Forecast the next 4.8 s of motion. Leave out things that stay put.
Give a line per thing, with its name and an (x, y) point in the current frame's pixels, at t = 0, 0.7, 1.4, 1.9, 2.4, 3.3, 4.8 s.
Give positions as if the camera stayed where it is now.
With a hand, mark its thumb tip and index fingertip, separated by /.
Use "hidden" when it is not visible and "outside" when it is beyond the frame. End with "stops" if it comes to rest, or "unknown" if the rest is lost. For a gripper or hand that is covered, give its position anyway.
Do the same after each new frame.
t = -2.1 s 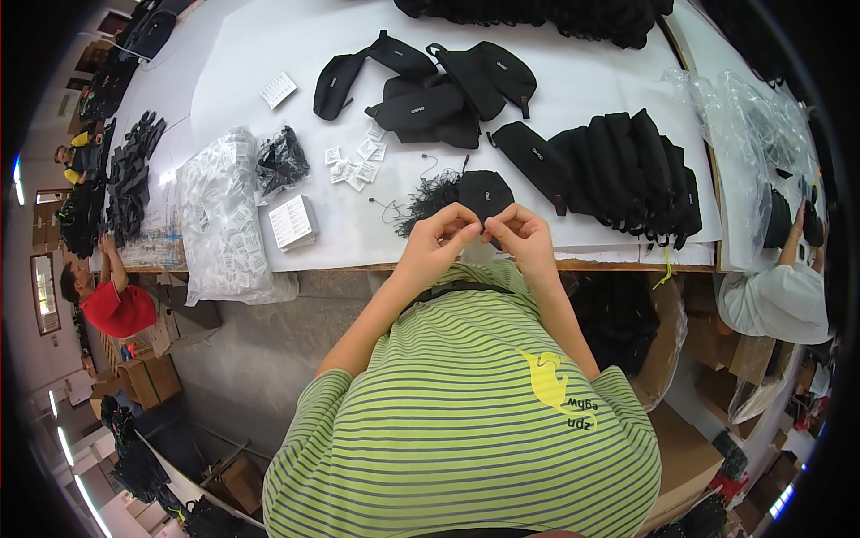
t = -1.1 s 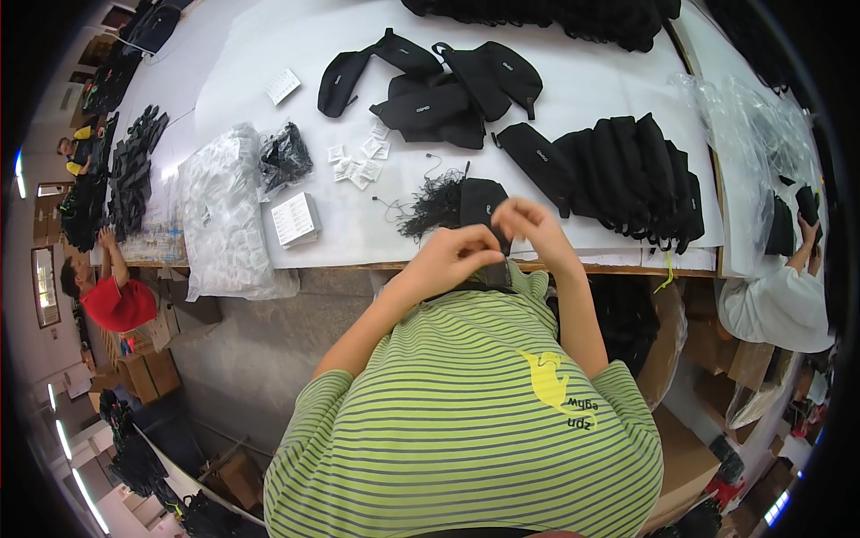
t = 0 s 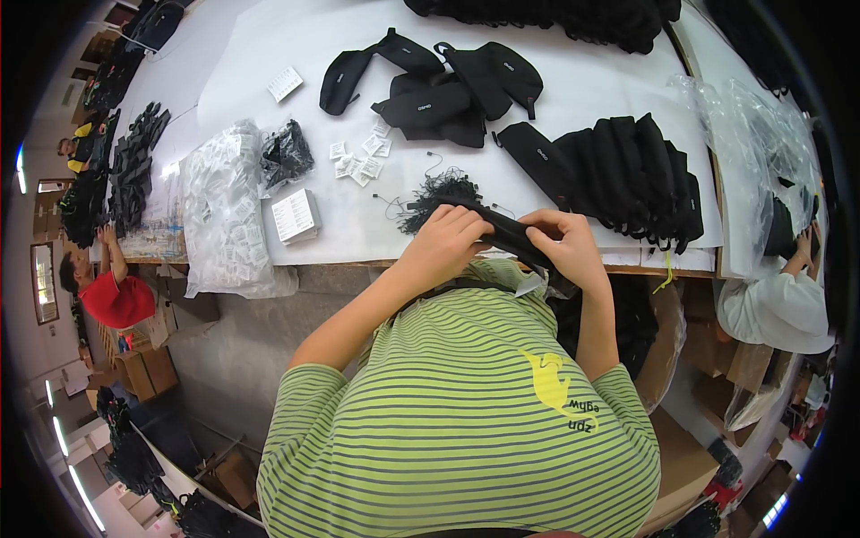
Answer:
black zippered pouch: (500, 231) (479, 226) (439, 244) (466, 251) (483, 248) (475, 203) (408, 175)
dark hang tag with string: (531, 284) (559, 257) (588, 228) (560, 155) (476, 212) hidden hidden
left hand: (482, 253)/(489, 236) (465, 245)/(464, 232) (423, 245)/(418, 236) (460, 268)/(453, 249) (474, 250)/(470, 232) (441, 165)/(439, 156) (402, 182)/(398, 162)
right hand: (532, 230)/(523, 224) (536, 209)/(523, 191) (612, 235)/(575, 207) (565, 157)/(557, 167) (493, 229)/(515, 227) (507, 233)/(511, 219) (510, 211)/(513, 214)

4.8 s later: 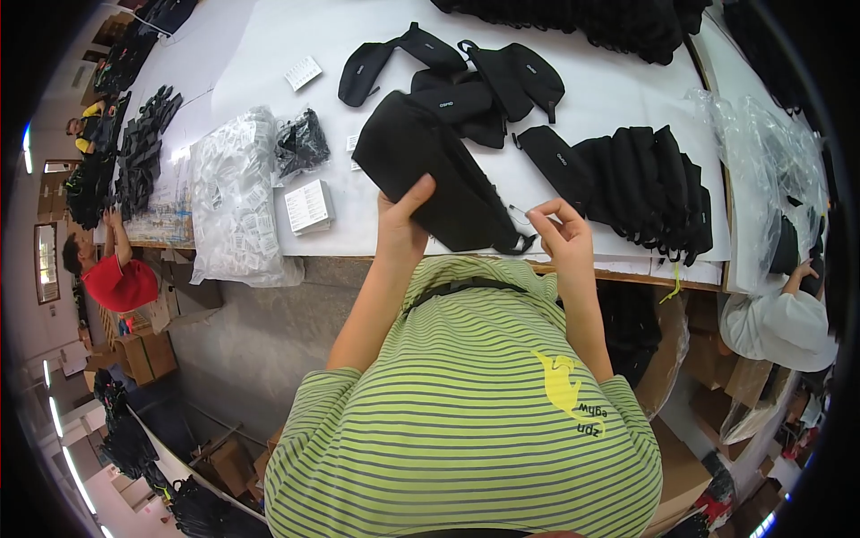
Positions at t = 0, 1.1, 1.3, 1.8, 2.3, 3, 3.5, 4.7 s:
black zippered pouch: (433, 172) (482, 232) (481, 230) (462, 254) (427, 201) (478, 218) (476, 220) (462, 226)
left hand: (427, 179)/(423, 158) (483, 192)/(493, 194) (483, 192)/(495, 196) (477, 178)/(496, 162) (407, 103)/(429, 106) (477, 231)/(428, 152) (446, 226)/(445, 204) (453, 179)/(463, 179)
right hand: (532, 215)/(534, 217) (540, 169)/(550, 161) (533, 183)/(543, 174) (502, 192)/(504, 179) (458, 256)/(453, 246) (490, 213)/(508, 164) (502, 207)/(516, 167) (504, 212)/(507, 201)

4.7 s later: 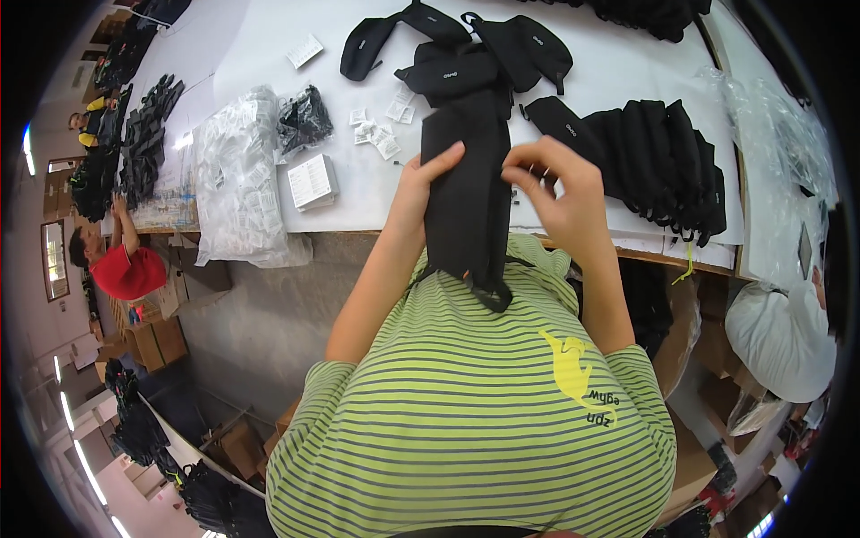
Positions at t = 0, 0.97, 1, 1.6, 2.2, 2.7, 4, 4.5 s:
black zippered pouch: (468, 195) (471, 164) (473, 164) (476, 233) (722, 139) (686, 141) stops
hang tag with white label: (309, 180) (309, 180) (309, 180) (309, 180) (309, 180) (309, 180) (322, 168) (465, 183)
black tag string: hidden hidden hidden hidden hidden (519, 187) (542, 194) (493, 186)
left hand: (457, 146)/(468, 147) (422, 145)/(440, 142) (423, 151)/(440, 148) (442, 213)/(453, 190) (320, 168)/(291, 161) (315, 182)/(284, 183) (322, 169)/(309, 164) (480, 190)/(473, 175)
right hand: (510, 178)/(513, 166) (487, 217)/(461, 192) (494, 207)/(471, 185) (524, 236)/(518, 199) (725, 170)/(737, 157) (522, 200)/(525, 193) (550, 201)/(554, 198) (501, 182)/(505, 185)

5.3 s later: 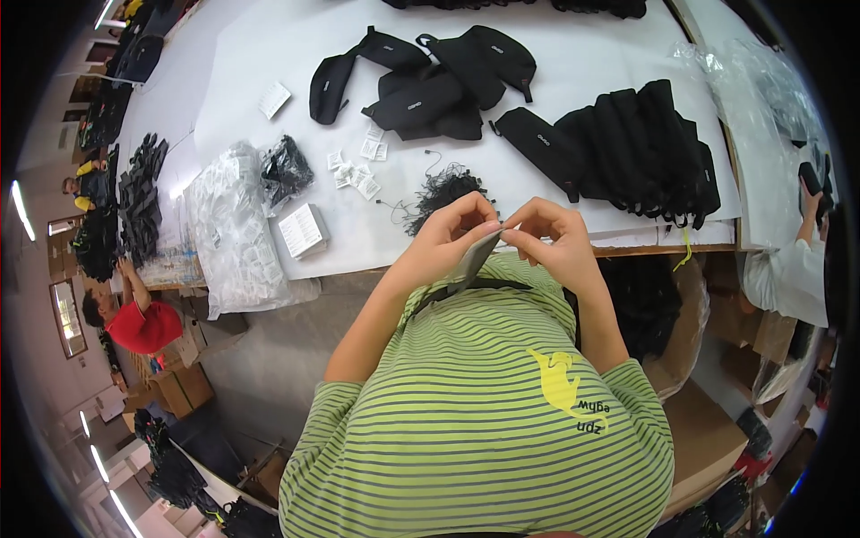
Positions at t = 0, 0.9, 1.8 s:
black zippered pouch: (537, 147) (531, 166) (526, 180)
hang tag with white label: (477, 254) hidden (515, 230)
black tag string: (503, 229) (549, 223) (519, 213)
left hand: (498, 225)/(493, 225) (527, 213)/(532, 201) (507, 214)/(505, 213)
right hand: (507, 235)/(512, 233) (559, 229)/(563, 229) (544, 211)/(544, 210)

